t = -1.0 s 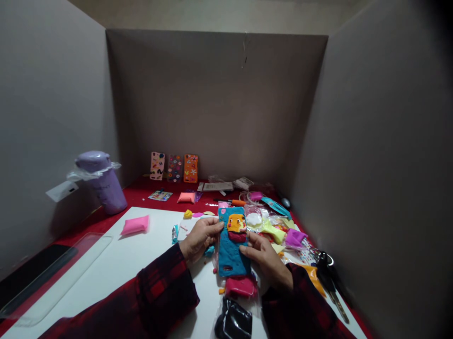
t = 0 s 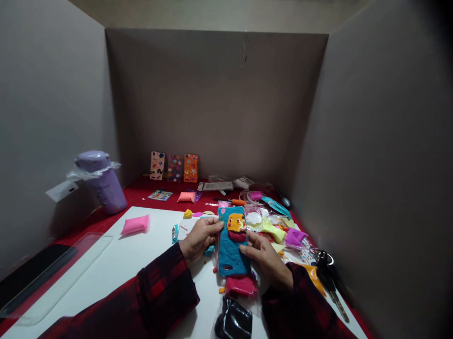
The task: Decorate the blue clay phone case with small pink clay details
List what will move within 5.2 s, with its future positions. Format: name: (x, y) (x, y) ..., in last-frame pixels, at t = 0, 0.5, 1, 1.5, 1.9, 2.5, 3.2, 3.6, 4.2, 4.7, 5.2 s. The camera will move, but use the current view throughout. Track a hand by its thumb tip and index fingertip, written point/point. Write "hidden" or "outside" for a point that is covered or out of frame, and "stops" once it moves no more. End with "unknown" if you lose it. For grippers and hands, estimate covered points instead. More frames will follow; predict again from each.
blue clay phone case: (234, 242) (234, 242) (233, 242) (233, 242) (234, 241) (233, 242) (233, 242) (235, 240) (233, 236) (233, 231) (233, 230)
left hand: (228, 223)/(229, 227) (228, 223)/(229, 227) (228, 223)/(229, 228) (228, 223)/(229, 228) (228, 223)/(229, 227) (228, 223)/(229, 227) (229, 224)/(228, 228) (228, 222)/(228, 227) (229, 226)/(231, 223) (233, 237)/(236, 222) (235, 236)/(237, 222)
right hand: (239, 249)/(232, 232) (239, 248)/(232, 232) (239, 248)/(232, 233) (239, 248)/(231, 232) (239, 248)/(232, 233) (238, 248)/(232, 233) (239, 249)/(232, 233) (241, 247)/(233, 232) (242, 241)/(238, 235) stops

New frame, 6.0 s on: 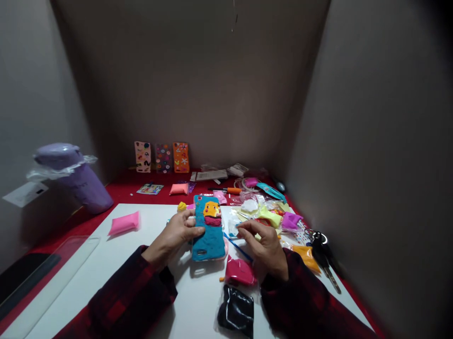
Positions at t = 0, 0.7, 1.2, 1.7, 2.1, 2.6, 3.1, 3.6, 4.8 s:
blue clay phone case: (208, 228) (197, 219) (208, 235) (214, 245) (215, 255) (215, 255) (215, 255) (215, 255) (214, 247)
small clear bag of pale pink clay: hidden (217, 254) (240, 221) (238, 226) (229, 238) (231, 240) (233, 243) (209, 230) hidden
left hand: (209, 230)/(209, 212) (201, 221)/(197, 206) (212, 233)/(205, 220) (206, 232)/(203, 239) (222, 240)/(220, 246) (220, 246)/(227, 245) (228, 255)/(230, 253) (209, 228)/(201, 229) (208, 236)/(203, 240)
right hand: (240, 230)/(237, 233) (226, 246)/(221, 247) (245, 219)/(243, 223) (241, 223)/(241, 227) (236, 236)/(234, 239) (238, 244)/(234, 245) (241, 246)/(237, 244) (242, 233)/(242, 240) (233, 251)/(231, 260)

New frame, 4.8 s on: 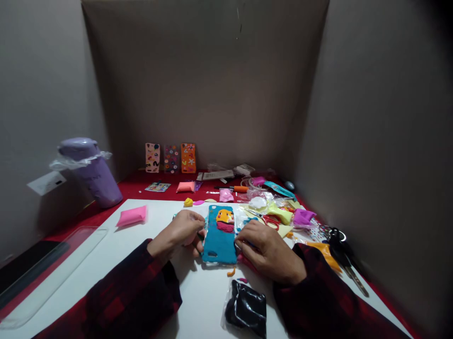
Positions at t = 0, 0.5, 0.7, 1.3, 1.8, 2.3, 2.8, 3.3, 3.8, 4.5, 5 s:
blue clay phone case: (220, 235) (220, 232) (217, 218) (208, 208) (210, 212) (212, 213) stops
small red-handled scissors: (268, 220) (268, 220) (268, 221) (269, 222) (263, 222) (250, 226) stops
left hand: (214, 225)/(209, 229) (225, 229)/(214, 224) (221, 219)/(218, 208) (210, 211)/(211, 195) (212, 213)/(211, 197) (213, 212)/(212, 194) (215, 214)/(219, 198) (215, 214)/(217, 193) (214, 217)/(217, 195) stops
right hand: (240, 242)/(238, 252) (239, 241)/(238, 248) (261, 214)/(256, 220) (273, 223)/(270, 223) (265, 217)/(260, 208) (256, 231)/(248, 221) (257, 229)/(250, 221) (258, 230)/(250, 221) (258, 231)/(250, 225) stops

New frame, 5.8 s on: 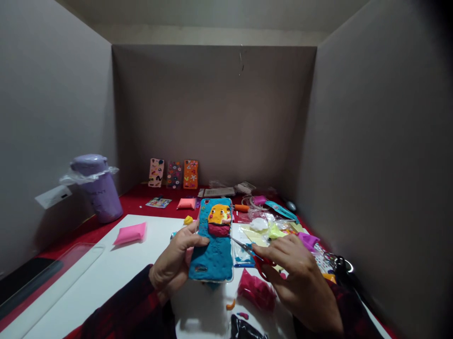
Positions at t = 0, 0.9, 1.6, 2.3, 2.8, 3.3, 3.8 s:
blue clay phone case: (212, 239) (213, 240) (212, 240) (211, 241) (212, 246) (212, 250) (212, 254)
left hand: (212, 241)/(219, 218) (213, 241)/(220, 218) (213, 241)/(220, 219) (211, 241)/(219, 220) (209, 245)/(219, 218) (209, 248)/(220, 223) (209, 251)/(223, 227)
right hand: (262, 258)/(252, 253) (260, 257)/(251, 251) (260, 256)/(252, 250) (263, 253)/(254, 246) (266, 248)/(256, 240) stops

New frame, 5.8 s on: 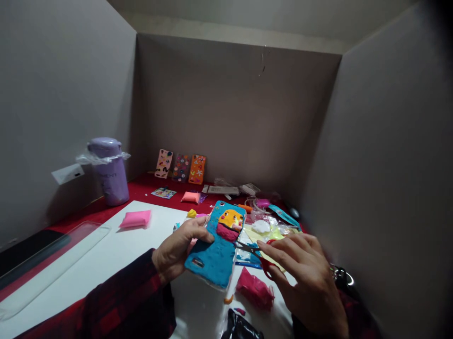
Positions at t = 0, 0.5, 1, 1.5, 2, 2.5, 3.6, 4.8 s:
blue clay phone case: (218, 243) (218, 239) (216, 236) (216, 237) (228, 247) (222, 239) (219, 235) (223, 240)
small red-handled scissors: (258, 251) (257, 252) (263, 244) (263, 249) hidden hidden hidden hidden
thin blue sculpting tool: (250, 265) (250, 265) (250, 265) (250, 265) (250, 265) (250, 265) (243, 268) (256, 252)
left hand: (216, 241)/(227, 216) (217, 239)/(227, 217) (214, 235)/(223, 215) (214, 237)/(224, 215) (230, 247)/(239, 224) (224, 241)/(230, 222) (220, 237)/(225, 216) (221, 245)/(230, 221)
right hand: (268, 254)/(257, 246) (264, 255)/(255, 249) (271, 252)/(263, 239) (274, 257)/(263, 250) (258, 255)/(251, 256) (276, 259)/(269, 262) (267, 269)/(264, 274) (270, 263)/(268, 271)

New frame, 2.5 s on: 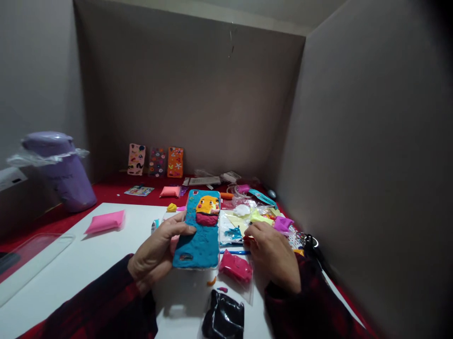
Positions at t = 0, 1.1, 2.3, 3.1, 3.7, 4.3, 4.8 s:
thin blue sculpting tool: (235, 252) (223, 252) (234, 235) stops
right hand: (255, 238)/(248, 242) (247, 248)/(245, 254) (249, 243)/(247, 251) (242, 238)/(238, 243) stops

